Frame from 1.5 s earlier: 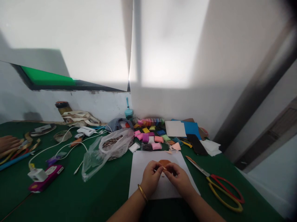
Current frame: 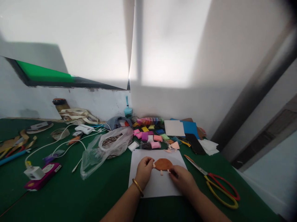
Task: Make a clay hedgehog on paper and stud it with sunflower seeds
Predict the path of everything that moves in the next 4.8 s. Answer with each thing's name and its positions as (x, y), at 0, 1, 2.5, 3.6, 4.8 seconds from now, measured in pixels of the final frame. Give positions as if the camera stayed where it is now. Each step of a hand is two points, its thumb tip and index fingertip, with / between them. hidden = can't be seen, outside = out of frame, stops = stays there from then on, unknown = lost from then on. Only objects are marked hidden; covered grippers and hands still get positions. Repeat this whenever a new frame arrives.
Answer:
left hand: (153, 159)/(155, 162) (166, 177)/(172, 170) (154, 165)/(158, 163) (154, 165)/(158, 163) (166, 175)/(170, 170)

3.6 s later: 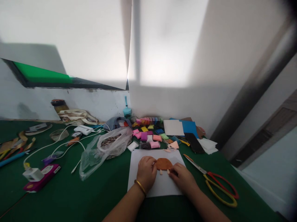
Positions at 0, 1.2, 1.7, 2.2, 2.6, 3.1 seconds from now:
left hand: (154, 165)/(158, 163) (165, 175)/(170, 170) (158, 171)/(163, 172) (155, 168)/(159, 159) (149, 164)/(151, 153) (150, 164)/(152, 154)
right hand: (171, 172)/(171, 174) (174, 173)/(168, 169) (174, 176)/(167, 171) (164, 177)/(162, 160) (157, 175)/(154, 160) (164, 164)/(161, 154)

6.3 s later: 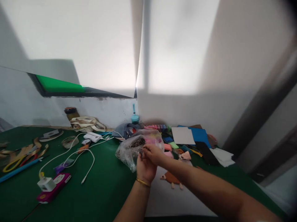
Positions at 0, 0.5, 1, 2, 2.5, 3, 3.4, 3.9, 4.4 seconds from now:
handful of sunflower seeds: (143, 154) (154, 166) (152, 169) (148, 174) (150, 174) (150, 177) (148, 176) (148, 168) (152, 169)
peach clay scrap: (181, 163) (181, 163) (181, 163) (178, 163) (189, 158) (186, 159) stops
left hand: (142, 153)/(146, 150) (152, 158)/(152, 156) unknown
right hand: (144, 150)/(142, 153) (157, 159)/(154, 162) (152, 174)/(144, 166) (180, 161)/(178, 160) (188, 159)/(187, 159) (188, 162)/(185, 157) (187, 160)/(184, 158) (185, 162)/(181, 159) (182, 162)/(178, 159)

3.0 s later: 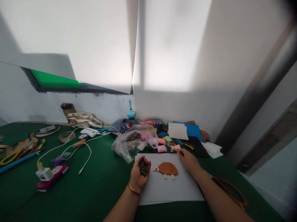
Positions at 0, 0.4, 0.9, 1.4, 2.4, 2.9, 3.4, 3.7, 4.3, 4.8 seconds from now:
handful of sunflower seeds: (143, 168) (142, 167) (142, 160) (145, 161) (146, 163) (146, 165) (147, 163) (144, 163) stops
left hand: (142, 158)/(142, 158) (141, 158)/(141, 157) (140, 154)/(141, 152) (143, 154)/(144, 150) (145, 156)/(146, 154) (143, 157)/(143, 156) stops
right hand: (180, 154)/(177, 150) (179, 153)/(176, 151) (177, 154)/(174, 152) (173, 154)/(170, 152) (155, 162)/(153, 163) (176, 156)/(177, 157) (177, 157)/(176, 156) (174, 159)/(172, 157) (174, 161)/(172, 159) (174, 162)/(171, 160)

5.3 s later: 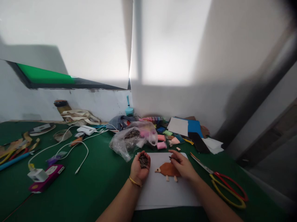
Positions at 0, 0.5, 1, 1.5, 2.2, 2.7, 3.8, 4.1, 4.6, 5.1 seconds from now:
single sunflower seed: (170, 157) (165, 161) (161, 166) stops
left hand: (142, 154)/(142, 152) (142, 153)/(143, 153) (142, 154)/(143, 153) (142, 153)/(143, 153) (142, 153)/(143, 153) (142, 153)/(143, 153) (142, 153)/(143, 152) (146, 154)/(147, 151) stops
right hand: (172, 160)/(169, 155) (166, 162)/(164, 161) (164, 165)/(162, 168) (163, 166)/(161, 168) (163, 167)/(161, 166) (163, 166)/(161, 168) (165, 163)/(162, 160) (153, 165)/(149, 162) (151, 164)/(147, 162) (158, 154)/(155, 153)

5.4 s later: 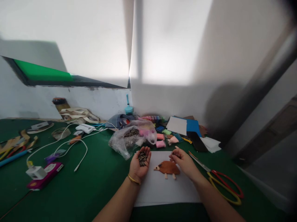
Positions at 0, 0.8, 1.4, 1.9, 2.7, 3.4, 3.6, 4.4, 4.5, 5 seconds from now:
single sunflower seed: (170, 157) (160, 166) stops
single sunflower seed: hidden hidden hidden hidden hidden hidden hidden hidden (151, 157) (161, 150)
left hand: (141, 152)/(142, 148) (141, 152)/(143, 149) (141, 152)/(143, 149) (141, 152)/(143, 149) (141, 152)/(143, 149) (142, 152)/(144, 149) (142, 152)/(144, 149) (146, 153)/(149, 148) stops
right hand: (171, 154)/(171, 153) (165, 167)/(162, 167) (161, 167)/(161, 170) (168, 166)/(166, 167) (161, 168)/(160, 171) (169, 159)/(165, 159) (171, 157)/(168, 157) (156, 159)/(154, 160) (153, 160)/(151, 159) (162, 151)/(159, 151)

